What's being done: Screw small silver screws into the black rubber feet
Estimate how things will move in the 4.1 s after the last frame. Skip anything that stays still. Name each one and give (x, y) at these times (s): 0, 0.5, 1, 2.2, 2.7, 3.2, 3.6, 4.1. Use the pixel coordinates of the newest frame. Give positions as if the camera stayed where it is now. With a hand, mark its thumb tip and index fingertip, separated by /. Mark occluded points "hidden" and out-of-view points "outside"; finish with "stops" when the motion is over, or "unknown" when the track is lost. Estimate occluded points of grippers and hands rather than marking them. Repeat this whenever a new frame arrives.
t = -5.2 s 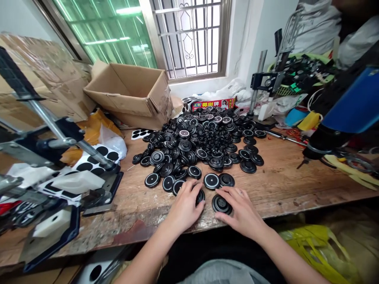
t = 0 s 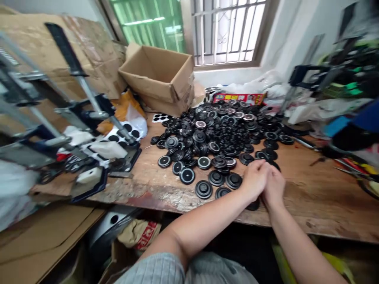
left hand: (268, 166)/(272, 163) (118, 240)/(130, 234) (149, 217)/(155, 211) (174, 190)/(178, 182) (199, 193)/(200, 185) (204, 199)/(201, 185) (204, 200)/(199, 183) (204, 201)/(198, 180)

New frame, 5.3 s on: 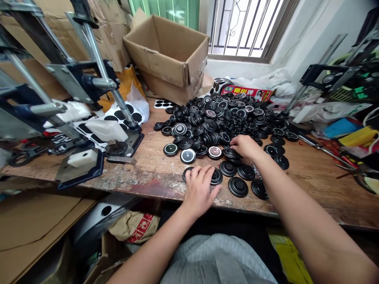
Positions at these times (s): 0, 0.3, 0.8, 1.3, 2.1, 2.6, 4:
left hand: (221, 187)/(217, 171) (243, 199)/(243, 184) (244, 195)/(243, 181) (243, 194)/(241, 183) (241, 195)/(239, 184) (240, 195)/(238, 185) (246, 195)/(246, 183)
right hand: (232, 147)/(229, 145) (233, 147)/(233, 148) (236, 149)/(229, 149) (242, 150)/(238, 146) (245, 188)/(237, 180) (244, 187)/(235, 182) outside

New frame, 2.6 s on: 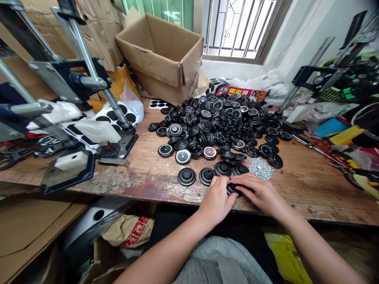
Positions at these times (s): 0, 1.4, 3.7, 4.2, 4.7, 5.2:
left hand: (235, 195)/(233, 185) (241, 195)/(241, 183) unknown
right hand: (239, 187)/(229, 182) outside unknown

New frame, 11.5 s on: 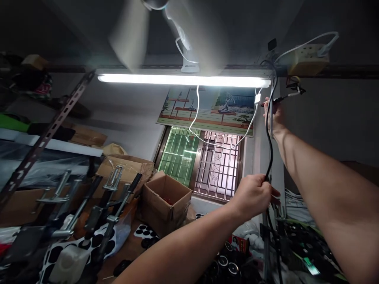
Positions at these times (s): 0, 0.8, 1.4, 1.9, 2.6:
left hand: (271, 187)/(278, 189) (277, 194)/(285, 196) (283, 218)/(276, 221) (279, 208)/(278, 215) (282, 190)/(291, 204)

